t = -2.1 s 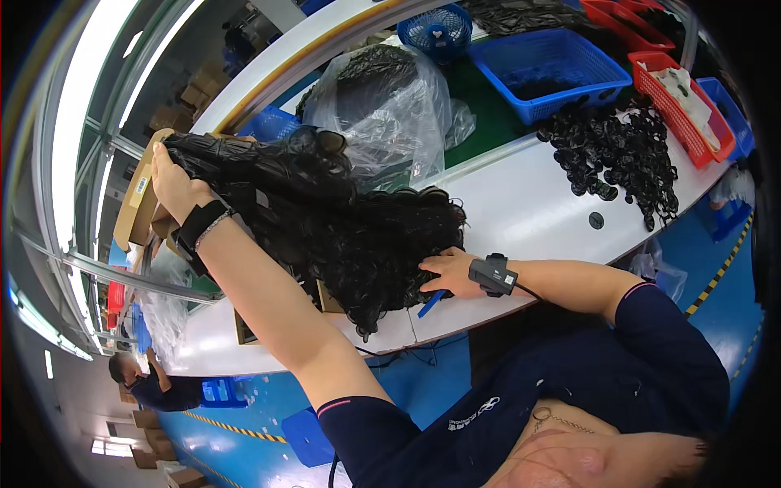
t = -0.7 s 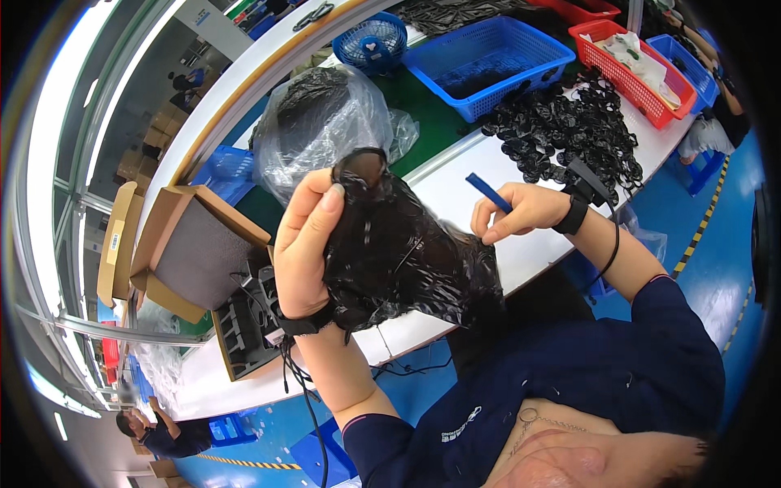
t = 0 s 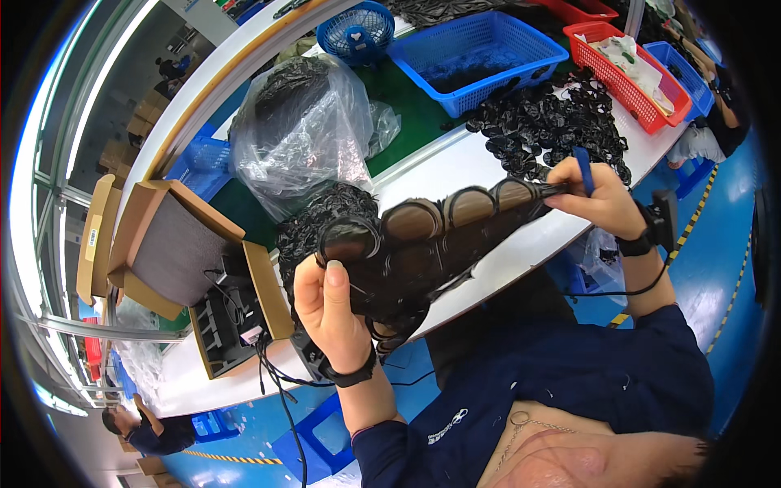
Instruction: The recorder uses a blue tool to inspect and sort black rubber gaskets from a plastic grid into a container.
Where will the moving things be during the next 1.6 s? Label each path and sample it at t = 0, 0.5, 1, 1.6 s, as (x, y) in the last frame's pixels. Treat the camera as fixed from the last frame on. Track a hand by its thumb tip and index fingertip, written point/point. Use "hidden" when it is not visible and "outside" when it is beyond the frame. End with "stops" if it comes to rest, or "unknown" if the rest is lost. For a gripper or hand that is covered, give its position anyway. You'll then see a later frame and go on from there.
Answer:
black rubber gasket sheet: (427, 250) (441, 160) (471, 232) (468, 247)
blue stick tool: (583, 171) (561, 88) (548, 244) (449, 200)
left hand: (333, 269)/(338, 256) (329, 192)/(331, 185) (422, 300)/(423, 293) (413, 244)/(416, 239)
right hand: (551, 206)/(550, 193) (527, 114)/(526, 105) (542, 247)/(539, 241) (453, 214)/(456, 208)

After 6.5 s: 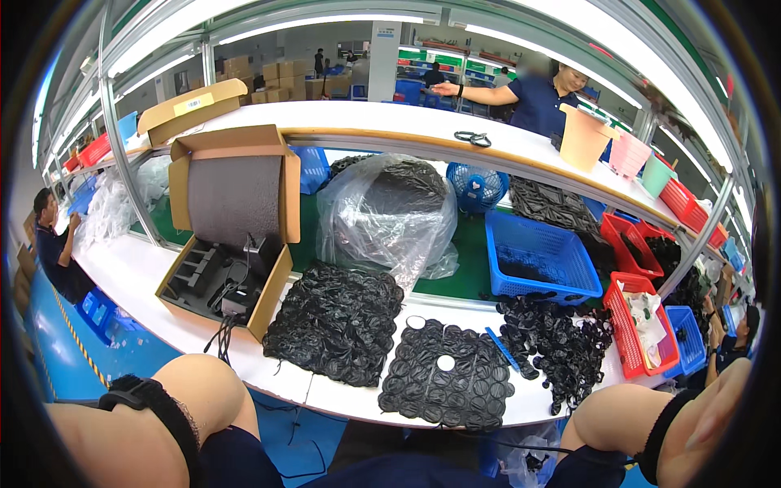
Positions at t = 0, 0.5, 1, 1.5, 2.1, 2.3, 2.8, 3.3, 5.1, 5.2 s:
blue stick tool: (503, 349) (503, 349) (503, 349) (494, 349) (494, 356) (490, 353) (545, 347) (542, 361) (569, 340) (560, 340)

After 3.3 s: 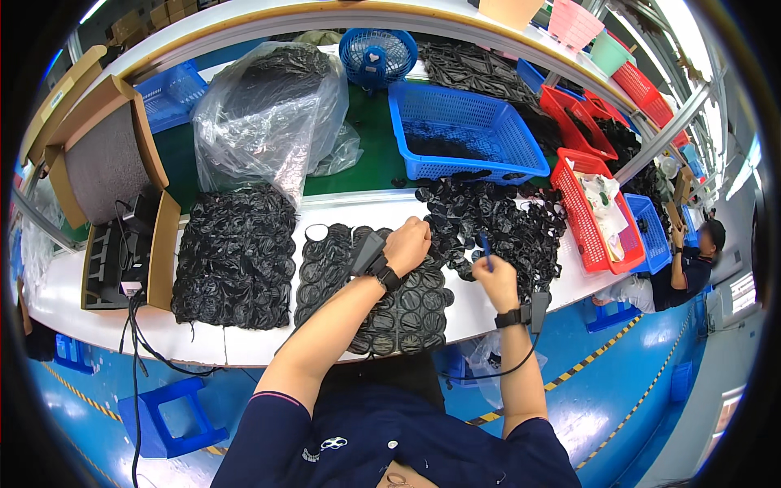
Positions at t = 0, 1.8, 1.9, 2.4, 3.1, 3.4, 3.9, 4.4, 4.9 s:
black rubber gasket sheet: (375, 293) (375, 297) (375, 294) (367, 298) (356, 290) (356, 265) (351, 265) (352, 263) (359, 270)
blue stick tool: (487, 253) (515, 225) (504, 227) (466, 231) (482, 230) (446, 194) (434, 284) (452, 285) (459, 296)
left hand: (424, 240)/(422, 238) (424, 237)/(426, 232) (425, 236)/(427, 230) (355, 227)/(350, 211) (316, 234)/(311, 233) (326, 217)/(326, 204) (341, 331)/(337, 316) (332, 323)/(333, 321) (336, 339)/(335, 331)
right hand: (470, 268)/(473, 268) (510, 237)/(510, 236) (492, 235)/(493, 230) (437, 246)/(439, 243) (442, 238)/(437, 229) (427, 207)/(427, 203) (430, 294)/(437, 289) (446, 299)/(448, 292) (448, 305)/(451, 307)

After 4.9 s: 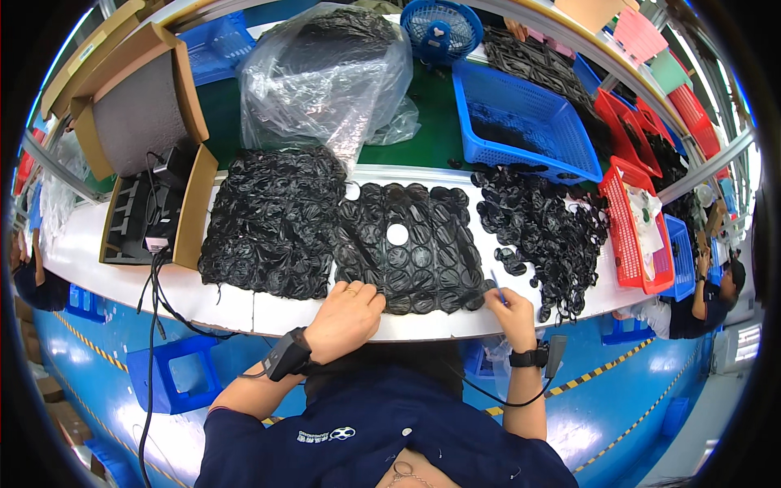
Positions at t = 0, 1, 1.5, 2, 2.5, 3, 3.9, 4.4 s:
blue stick tool: (499, 289) (505, 276) (498, 276) (544, 267) (514, 287) (486, 287) (498, 289) (514, 298)
left hand: (373, 317)/(374, 308) (461, 210)/(461, 206) (467, 204)/(466, 204) (469, 232)/(478, 214) (422, 342)/(428, 326) (350, 309)/(350, 301) (349, 326)/(347, 320) (453, 335)/(461, 301)
right hand: (488, 296)/(489, 298) (503, 286)/(508, 284) (498, 285)/(503, 283) (541, 279)/(542, 272) (506, 286)/(511, 282) (484, 302)/(490, 299) (495, 299)/(495, 303) (509, 287)/(491, 285)

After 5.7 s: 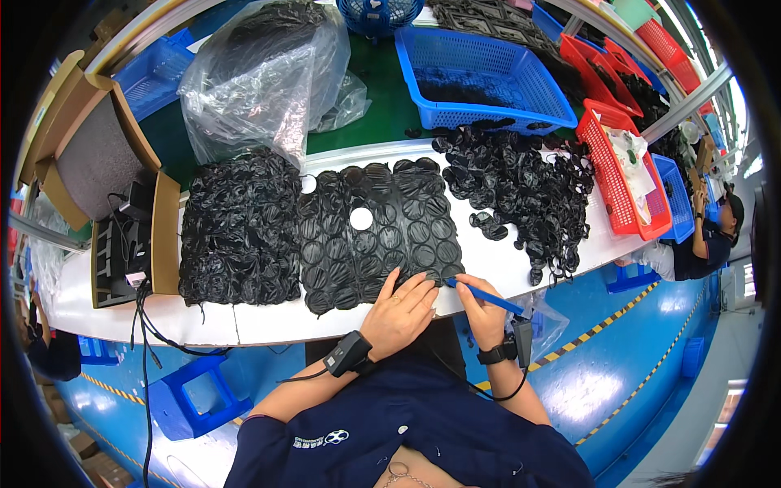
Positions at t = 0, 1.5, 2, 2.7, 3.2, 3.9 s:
blue stick tool: (487, 296) (484, 272) (540, 245) (476, 243) (504, 225) (471, 216)
left hand: (431, 314)/(436, 291) (427, 287)/(434, 262) (429, 284)/(434, 262) (429, 267)/(432, 241) (428, 266)/(429, 241) (423, 241)/(425, 217)
right hand: (461, 287)/(460, 278) (451, 261)/(447, 252) (519, 221)/(521, 212) (447, 235)/(443, 227) (487, 209)/(488, 198) (440, 210)/(436, 205)

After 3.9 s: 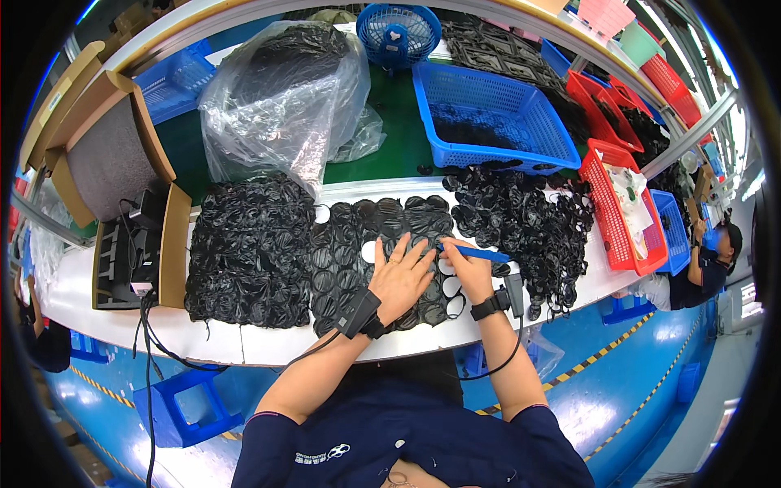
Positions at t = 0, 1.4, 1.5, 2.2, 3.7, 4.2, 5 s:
blue stick tool: (476, 253) (522, 219) (514, 216) (467, 212) (453, 211) (437, 228) (458, 232)
left hand: (430, 275)/(432, 251) (428, 240)/(426, 218) (427, 238)/(426, 216) (425, 233)/(424, 213) (398, 235)/(403, 216) (403, 235)/(405, 214) (408, 237)/(406, 213)
right hand: (447, 246)/(443, 240) (499, 200)/(501, 194) (489, 200)/(489, 194) (439, 205)/(435, 204) (421, 208)/(417, 206) (418, 212)/(417, 203) (426, 228)/(421, 225)

